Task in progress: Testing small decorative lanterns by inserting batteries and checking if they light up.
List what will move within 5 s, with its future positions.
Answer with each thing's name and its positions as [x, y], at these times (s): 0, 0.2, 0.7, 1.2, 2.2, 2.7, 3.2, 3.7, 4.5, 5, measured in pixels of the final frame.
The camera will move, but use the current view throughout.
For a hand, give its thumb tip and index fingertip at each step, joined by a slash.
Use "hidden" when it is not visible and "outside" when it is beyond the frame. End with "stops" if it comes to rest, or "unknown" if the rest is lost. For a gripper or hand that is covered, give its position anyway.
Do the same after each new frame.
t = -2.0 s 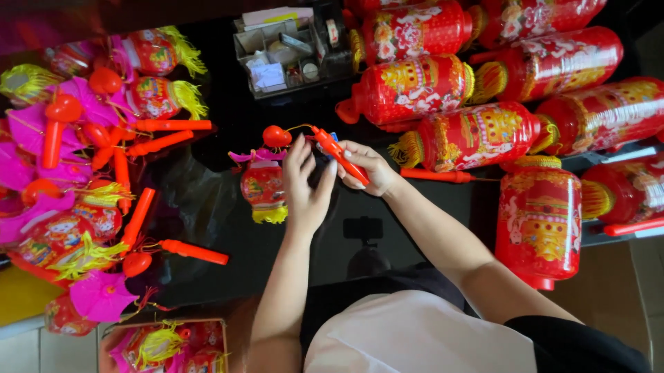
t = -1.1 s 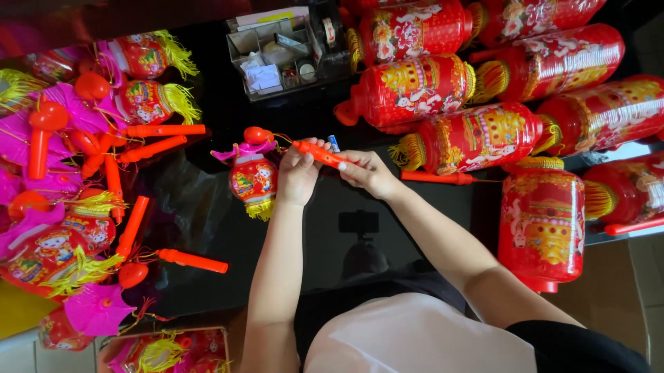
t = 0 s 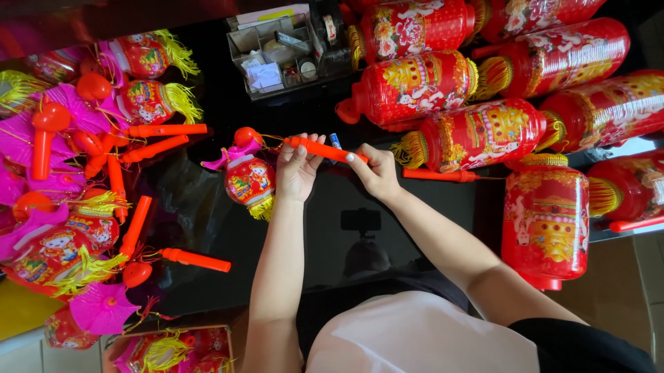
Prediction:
orange-red plastic lantern handle tube: [332, 152] [331, 151] [328, 150] [331, 152] [327, 147] [328, 152] [328, 151] [324, 148] [303, 161] [306, 162]
left hand: [303, 146]/[303, 136] [300, 145]/[300, 136] [297, 144]/[298, 133] [300, 145]/[300, 135] [296, 140]/[296, 132] [298, 139]/[300, 133] [295, 139]/[298, 135] [286, 139]/[303, 139] [284, 134]/[303, 142] [295, 136]/[307, 141]
right hand: [350, 155]/[353, 166] [345, 159]/[351, 155] [348, 156]/[353, 162] [349, 156]/[356, 164] [340, 158]/[347, 148] [335, 161]/[337, 149] [340, 158]/[342, 151] [337, 164]/[342, 148] [323, 164]/[316, 146] [323, 164]/[319, 154]

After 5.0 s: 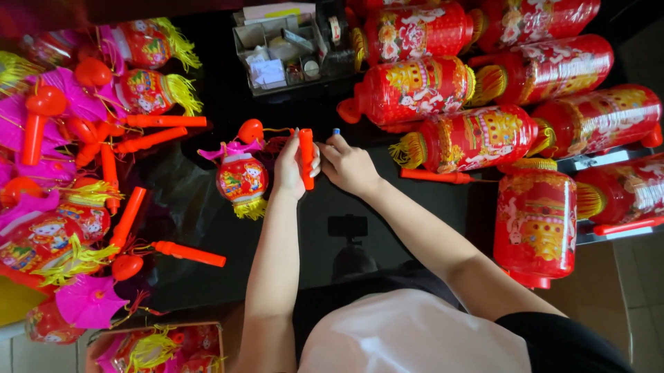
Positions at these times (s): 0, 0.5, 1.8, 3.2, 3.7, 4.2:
orange-red plastic lantern handle tube: [307, 159] [310, 159] [320, 164] stops
left hand: [297, 131]/[308, 138] [302, 133]/[310, 141] [318, 140]/[324, 144] stops
right hand: [324, 161]/[321, 150] [337, 136]/[333, 121] [338, 135]/[331, 134] [337, 149]/[338, 133] [338, 146]/[342, 139] [333, 150]/[336, 138]

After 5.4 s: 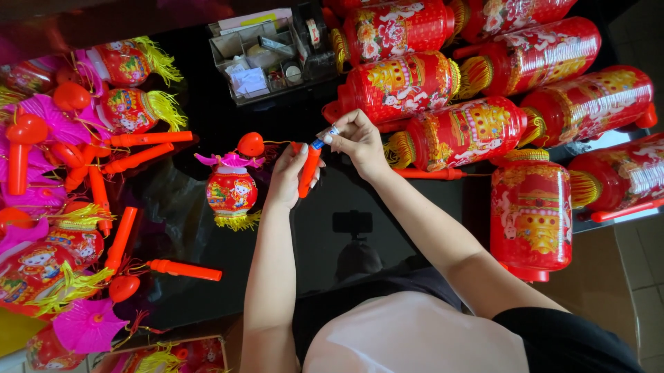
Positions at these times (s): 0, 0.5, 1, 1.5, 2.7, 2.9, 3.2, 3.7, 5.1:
orange-red plastic lantern handle tube: [309, 171] [310, 171] [301, 164] [311, 149] [316, 161] [318, 163] [317, 159] [315, 161] [322, 171]
blue and white battery: [325, 139] [318, 145] [299, 140] [308, 128] hidden hidden hidden hidden hidden
left hand: [306, 146]/[312, 151] [309, 146]/[313, 152] [291, 146]/[295, 142] [293, 144]/[292, 126] [299, 146]/[295, 135] [302, 150]/[295, 139] [299, 151]/[295, 138] [302, 152]/[297, 136] [303, 154]/[301, 139]
right hand: [323, 138]/[335, 125] [317, 142]/[317, 138] [299, 182]/[297, 139] [308, 165]/[305, 138] [314, 160]/[311, 152] [308, 169]/[315, 153] [311, 166]/[309, 151] [309, 175]/[315, 154] [318, 156]/[309, 162]

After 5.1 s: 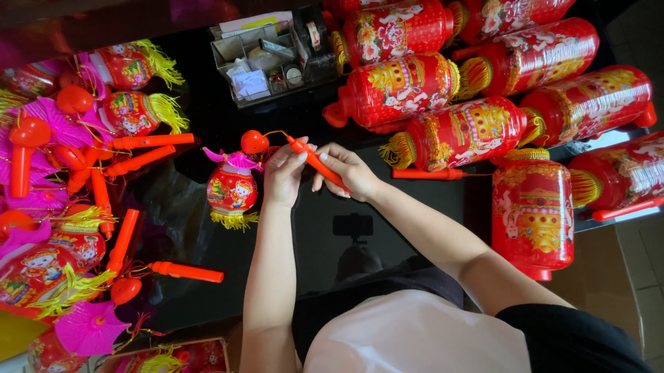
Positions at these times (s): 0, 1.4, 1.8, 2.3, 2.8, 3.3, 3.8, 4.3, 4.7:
right hand: [322, 156]/[313, 162] [316, 169]/[319, 160] [316, 166]/[319, 158] [324, 158]/[310, 164] [316, 167]/[317, 165] [319, 166]/[318, 161] [325, 152]/[314, 159] [315, 171]/[317, 153] [327, 160]/[314, 156]

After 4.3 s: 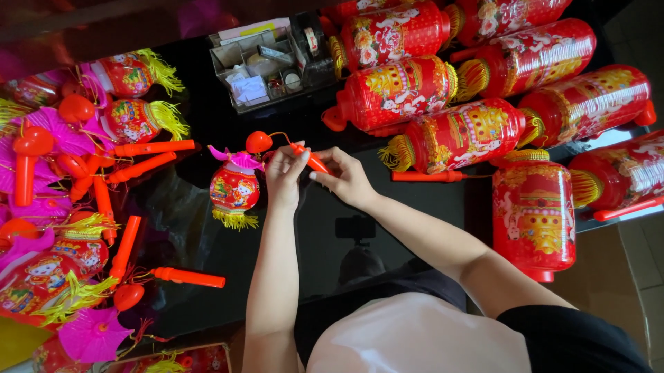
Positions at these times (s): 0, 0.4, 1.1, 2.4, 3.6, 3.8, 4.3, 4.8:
small round red lantern with pink top and yellow tassel: [233, 190] [233, 185] [232, 179] [283, 169] [298, 183] [295, 180] [297, 183] [303, 186]
orange-red plastic lantern handle tube: [320, 166] [329, 179] [327, 180] [339, 162] [342, 169] [341, 170] [341, 175] [345, 177]
left hand: [308, 152]/[301, 142] [302, 159]/[303, 144] [306, 162]/[298, 135] [258, 153]/[275, 149] [273, 179]/[299, 160] [274, 179]/[296, 160] [280, 184]/[302, 165] [287, 189]/[307, 168]
right hand: [312, 175]/[314, 157] [324, 164]/[310, 160] [319, 168]/[310, 170] [336, 144]/[321, 149] [337, 146]/[323, 156] [337, 150]/[322, 153] [337, 152]/[321, 158] [340, 153]/[326, 158]

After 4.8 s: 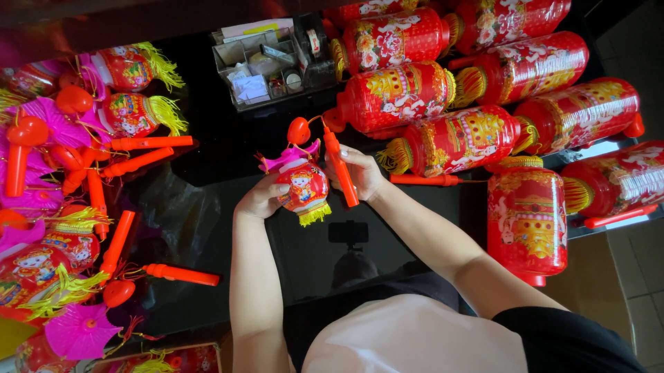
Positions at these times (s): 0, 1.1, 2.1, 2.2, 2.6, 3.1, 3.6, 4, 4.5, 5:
small round red lantern with pink top and yellow tassel: [302, 185] [304, 168] [284, 179] [273, 180] [260, 170] [260, 170] [260, 170] [252, 167] [235, 161] [234, 159]
orange-red plastic lantern handle tube: [343, 177] [331, 150] [343, 169] [341, 171] [339, 161] [340, 178] [337, 177] [335, 179] [312, 162] [308, 163]
left hand: [286, 188]/[306, 168] [305, 185]/[279, 162] [284, 177]/[274, 184] [276, 181]/[264, 180] [303, 177]/[299, 182] [315, 158]/[320, 140] [318, 163]/[322, 146] [312, 166]/[315, 154] [288, 153]/[289, 144] [286, 154]/[289, 143]
right hand: [339, 153]/[325, 159] [341, 199]/[337, 179] [344, 140]/[324, 149] [338, 143]/[318, 152] [335, 143]/[320, 155] [330, 167]/[320, 172] [327, 164]/[325, 178] [324, 165]/[330, 185] [322, 165]/[322, 170] [322, 164]/[327, 178]

